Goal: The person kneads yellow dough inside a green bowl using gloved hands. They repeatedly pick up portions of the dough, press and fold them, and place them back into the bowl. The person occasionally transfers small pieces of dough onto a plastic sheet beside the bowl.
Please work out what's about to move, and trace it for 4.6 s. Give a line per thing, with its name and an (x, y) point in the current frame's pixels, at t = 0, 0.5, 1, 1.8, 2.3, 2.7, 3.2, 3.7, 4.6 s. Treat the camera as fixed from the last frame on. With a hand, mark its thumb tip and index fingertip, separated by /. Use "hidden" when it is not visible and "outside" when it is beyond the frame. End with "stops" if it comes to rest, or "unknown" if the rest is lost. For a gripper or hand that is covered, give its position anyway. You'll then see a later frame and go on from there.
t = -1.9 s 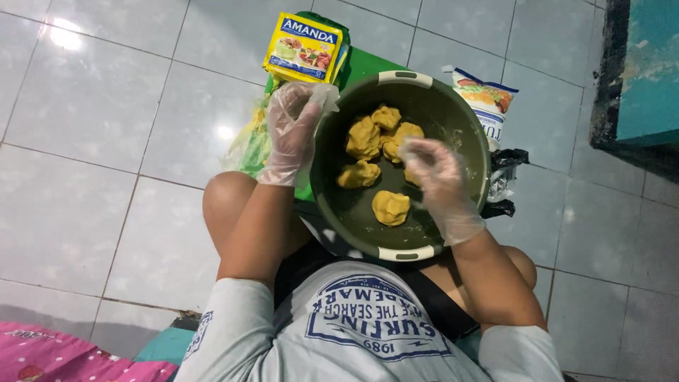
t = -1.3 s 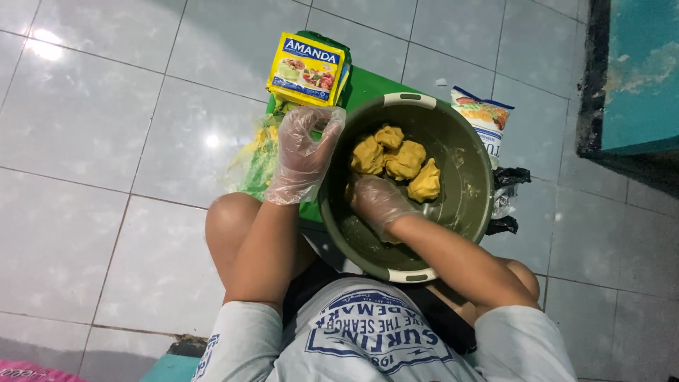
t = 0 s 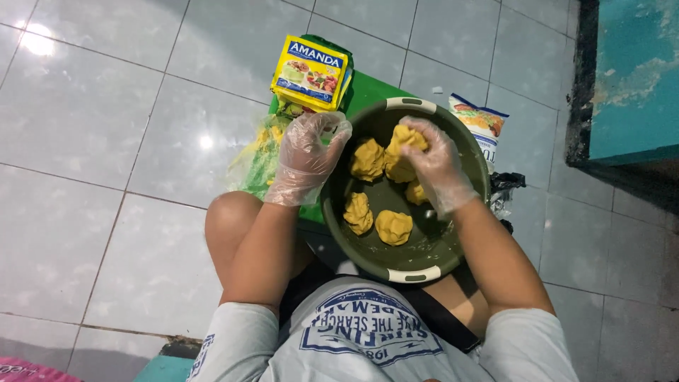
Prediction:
large yellow dough lump: (359, 212) (354, 207) (392, 190) (412, 207) (456, 229) (446, 217) (451, 218) (423, 211) (418, 220)
left hand: (346, 129)/(340, 115) (357, 130)/(349, 120) (367, 138)/(349, 112) (437, 212)/(426, 190) (433, 239)/(463, 190) (449, 226)/(436, 168) (462, 247)/(432, 154) (424, 196)/(417, 186) (458, 215)/(431, 225)
right hand: (396, 151)/(402, 128) (346, 226)/(357, 176) (365, 197)/(370, 164) (459, 199)/(427, 172) (454, 206)/(422, 190) (414, 230)/(415, 179) (412, 229)/(442, 180) (394, 237)/(435, 180) (384, 256)/(384, 221)

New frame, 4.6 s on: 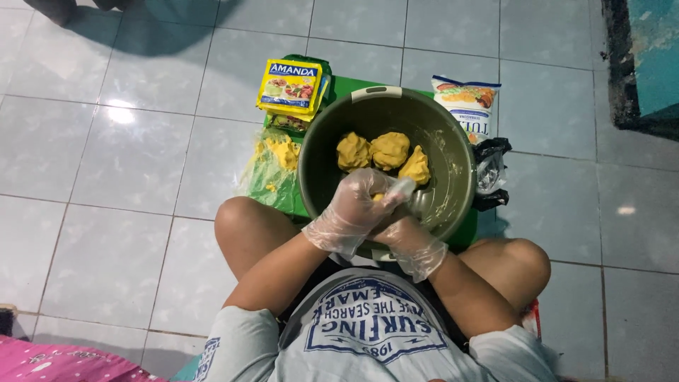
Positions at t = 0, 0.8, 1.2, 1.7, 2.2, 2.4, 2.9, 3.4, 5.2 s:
large yellow dough lump: (379, 198) (382, 197) (385, 199) (379, 172) (384, 200) (385, 199) (377, 173) (388, 193) (383, 193)
left hand: (411, 187)/(389, 200) (344, 177)/(361, 124) (415, 207)/(407, 167) (413, 191)/(375, 131) (391, 196)/(399, 179) (373, 207)/(394, 171) (361, 175)/(366, 140) (402, 206)/(392, 164) (352, 167)/(384, 160)
right hand: (368, 242)/(367, 209) (370, 241)/(356, 181) (365, 211)/(374, 161) (360, 208)/(393, 149) (399, 162)/(362, 163) (399, 158)/(384, 155) (442, 193)/(401, 145) (404, 183)/(392, 173) (438, 221)/(419, 155)

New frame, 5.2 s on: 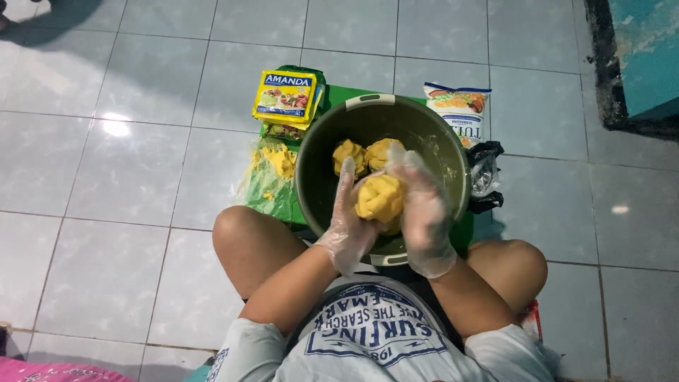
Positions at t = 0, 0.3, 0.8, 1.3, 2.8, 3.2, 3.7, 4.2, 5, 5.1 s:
large yellow dough lump: (380, 197) (376, 202) (393, 194) (367, 196) (388, 211) (389, 210) (383, 204) (400, 229) (388, 204) (382, 206)
left hand: (349, 173)/(379, 166) (405, 207)/(390, 178) (383, 200)/(367, 159) (350, 189)/(364, 164) (380, 191)/(381, 185) (389, 200)/(394, 191) (391, 198)/(398, 182) (384, 226)/(385, 197) (378, 187)/(396, 181) (378, 175)/(394, 186)
right hand: (435, 224)/(414, 159) (389, 185)/(387, 150) (431, 170)/(403, 163) (426, 207)/(433, 158) (384, 211)/(390, 156) (392, 185)/(379, 164) (398, 221)/(404, 178) (406, 189)/(380, 163) (403, 231)/(412, 162) (400, 238)/(405, 165)

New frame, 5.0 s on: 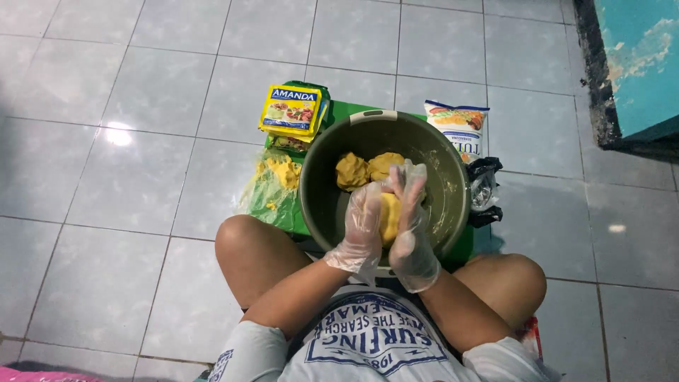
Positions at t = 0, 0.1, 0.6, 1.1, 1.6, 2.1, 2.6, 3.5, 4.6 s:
large yellow dough lump: (388, 216) (382, 218) (389, 223) (408, 195) (385, 220) (402, 198) (345, 216) (345, 216) (342, 207)
round yellow dough piece: (383, 230) (383, 230) (383, 230) (383, 230) (383, 230) (383, 230) (383, 230) (364, 193) hidden
left hand: (380, 198)/(397, 192) (380, 186)/(396, 197) (379, 192)/(387, 193) (344, 176)/(370, 149) (374, 184)/(382, 176) (291, 208)/(302, 138) (290, 175)/(267, 124) (325, 158)/(315, 139) (315, 150)/(314, 150)
right hand: (404, 241)/(413, 174) (401, 248)/(406, 178) (400, 201)/(373, 188) (386, 217)/(430, 162) (381, 210)/(398, 162) (390, 210)/(396, 154) (363, 206)/(364, 178) (360, 210)/(361, 177) (341, 221)/(337, 219)

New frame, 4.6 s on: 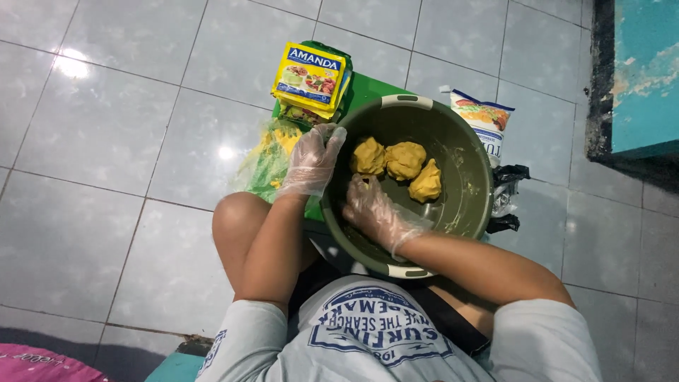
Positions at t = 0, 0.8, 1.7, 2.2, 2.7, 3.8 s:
large yellow dough lump: (361, 197) (415, 191) (411, 198) (435, 216) (427, 218) (424, 219)
left hand: (343, 132)/(338, 130) (399, 206)/(374, 117) (406, 154)/(405, 157) (446, 259)/(429, 162) (446, 237)/(436, 193) (467, 231)/(450, 195)
right hand: (357, 212)/(353, 210) (422, 192)/(412, 162) (425, 226)/(435, 158) (485, 188)/(429, 181) (436, 207)/(450, 163) (460, 207)/(467, 172)

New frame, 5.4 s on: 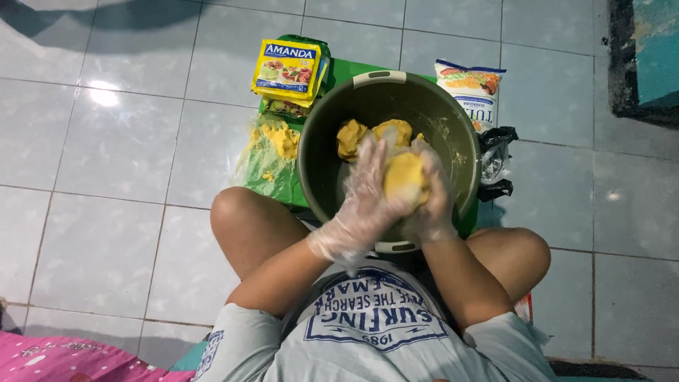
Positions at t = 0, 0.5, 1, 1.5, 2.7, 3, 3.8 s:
large yellow dough lump: (405, 179) (368, 179) (402, 175) (393, 190) (377, 177) stops
left hand: (414, 195)/(399, 149) (357, 145)/(376, 129) (384, 190)/(358, 130) (401, 190)/(403, 174) (254, 120)/(254, 98) (282, 145)/(276, 115) (291, 150)/(274, 116)
right hand: (408, 197)/(406, 168) (357, 218)/(389, 173) (413, 172)/(413, 148) (431, 176)/(386, 168) (402, 178)/(410, 171) (394, 191)/(398, 187) (402, 187)/(403, 186)

